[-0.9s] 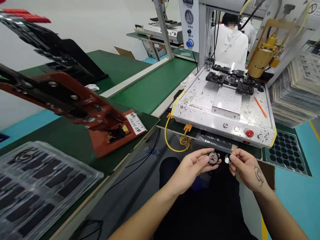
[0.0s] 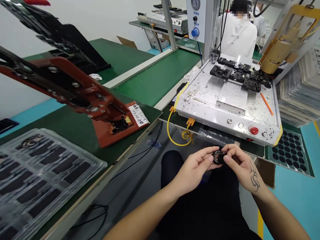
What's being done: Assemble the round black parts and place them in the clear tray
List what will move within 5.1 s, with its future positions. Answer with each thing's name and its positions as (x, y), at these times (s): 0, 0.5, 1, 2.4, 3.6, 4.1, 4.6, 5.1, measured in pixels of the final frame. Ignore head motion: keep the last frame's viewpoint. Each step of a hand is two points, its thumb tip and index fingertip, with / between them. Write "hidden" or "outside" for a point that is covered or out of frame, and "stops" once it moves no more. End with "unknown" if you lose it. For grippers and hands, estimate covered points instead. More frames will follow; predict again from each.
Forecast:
round black housing with metal centre: (218, 157) (218, 158) (219, 157) (215, 153) outside hidden hidden hidden
round black housing with metal centre: hidden hidden hidden hidden outside outside outside (213, 142)
thin black cover disc: (221, 157) (219, 158) (219, 156) (216, 151) outside outside hidden hidden
left hand: (216, 156)/(220, 148) (218, 158)/(222, 149) (218, 162)/(221, 151) (216, 157)/(217, 157) outside unknown
right hand: (225, 156)/(227, 162) (223, 156)/(226, 163) (221, 156)/(228, 162) (218, 154)/(219, 154) (208, 157)/(207, 148) unknown

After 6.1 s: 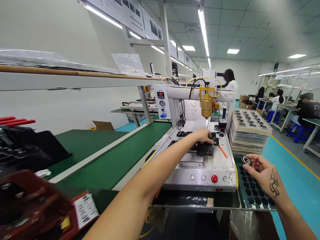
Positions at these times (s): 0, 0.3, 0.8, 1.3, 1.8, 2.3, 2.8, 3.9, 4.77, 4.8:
round black housing with metal centre: (210, 135) (208, 134) (205, 132) (189, 149) (179, 169) (184, 180) (197, 218) (167, 222) (165, 230) (166, 229)
round black housing with metal centre: (246, 160) (241, 153) (214, 138) (211, 141) (211, 138) (212, 139) (210, 134) stops
clear film sheet with black discs: (197, 200) (197, 200) (197, 200) (197, 200) (197, 200) (197, 200) (197, 200) (190, 204) stops
left hand: (214, 143)/(210, 139) (216, 140)/(213, 138) (206, 138)/(207, 132) (190, 156)/(192, 147) (177, 176)/(181, 163) (180, 190)/(185, 178) (195, 231)/(198, 213) (164, 235)/(167, 219) outside/(167, 228) outside/(167, 228)
right hand: (243, 163)/(244, 157) (239, 156)/(241, 151) (212, 142)/(214, 138) (210, 141)/(211, 142) (210, 141)/(211, 141) (212, 137)/(213, 139) (229, 177)/(235, 176) (181, 209)/(175, 210) (176, 233)/(171, 237) (177, 236)/(172, 239)

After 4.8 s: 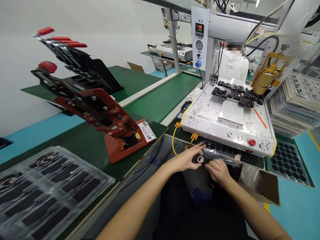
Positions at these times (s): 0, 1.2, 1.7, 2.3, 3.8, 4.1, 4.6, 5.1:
round black housing with metal centre: (200, 159) (219, 164) (222, 166) (222, 167) (223, 169) (221, 168) stops
thin black cover disc: hidden (233, 163) (233, 166) (229, 168) (223, 167) (221, 167) stops
left hand: (199, 165)/(202, 159) (223, 172)/(217, 159) (218, 165)/(220, 160) (219, 167)/(222, 161) (222, 175)/(224, 165) (220, 175)/(221, 158) (221, 171)/(218, 166) (220, 173)/(219, 166)
right hand: (208, 166)/(204, 167) (231, 161)/(232, 162) (235, 164)/(236, 170) (232, 165)/(234, 173) (224, 171)/(227, 171) (222, 170)/(221, 170) (219, 172)/(220, 166) (220, 170)/(219, 167)

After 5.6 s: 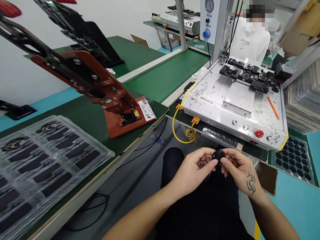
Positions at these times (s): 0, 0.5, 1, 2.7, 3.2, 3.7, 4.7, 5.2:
round black housing with metal centre: (218, 156) (219, 157) (217, 156) outside hidden hidden hidden hidden
round black housing with metal centre: hidden hidden hidden (64, 106) (242, 157) outside outside outside
thin black cover disc: (218, 155) (219, 156) (217, 155) outside hidden hidden hidden hidden
left hand: (218, 161)/(218, 157) (217, 161)/(219, 158) (216, 159)/(217, 159) (67, 107)/(65, 108) (219, 144)/(228, 142) (262, 97)/(264, 87) (270, 94)/(259, 89) (280, 90)/(265, 89)

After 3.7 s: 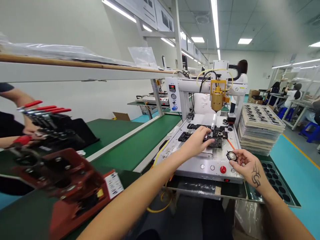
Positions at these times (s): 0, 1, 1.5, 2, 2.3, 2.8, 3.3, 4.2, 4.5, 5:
round black housing with metal centre: (222, 129) hidden hidden hidden (221, 131) (217, 122) (197, 136) (204, 195) (200, 206) (209, 206)
round black housing with metal centre: (232, 156) (235, 136) (248, 139) (253, 141) (252, 143) (224, 131) (218, 131) (209, 133) stops
left hand: (213, 141)/(213, 134) (224, 134)/(217, 132) (226, 131)/(220, 132) (224, 134)/(219, 132) (225, 131)/(223, 130) (218, 125)/(218, 121) (198, 142)/(198, 135) (204, 206)/(206, 196) (200, 213)/(203, 201) (209, 216)/(212, 203)
right hand: (229, 161)/(231, 154) (233, 139)/(236, 137) (245, 142)/(245, 139) (248, 145)/(248, 142) (247, 146)/(248, 142) (221, 135)/(224, 133) (219, 134)/(220, 135) (236, 174)/(239, 174) (222, 195)/(215, 190) (215, 194)/(212, 190)

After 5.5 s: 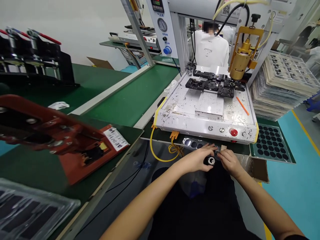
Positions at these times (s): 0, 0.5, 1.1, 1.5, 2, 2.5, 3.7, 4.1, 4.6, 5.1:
round black housing with metal centre: (211, 161) (212, 155) (210, 154) (208, 158) (211, 152) (211, 152) (208, 165) (208, 165) stops
thin black cover disc: hidden hidden hidden hidden (226, 152) (229, 150) (219, 165) (210, 165) stops
clear film sheet with black discs: (202, 145) (203, 145) (208, 147) (203, 144) stops
left hand: (211, 167)/(214, 161) (211, 160)/(215, 153) (210, 160)/(214, 152) (208, 163)/(212, 155) (211, 159)/(213, 151) (212, 156)/(213, 150) (203, 163)/(209, 156) (205, 165)/(210, 156) (206, 166)/(212, 157) (210, 169)/(213, 157)
right hand: (220, 158)/(214, 157) (222, 162)/(217, 162) (229, 154)/(227, 154) (222, 154)/(219, 155) (230, 153)/(229, 153) (232, 150)/(229, 147) (221, 161)/(224, 169) (214, 162)/(216, 168) stops

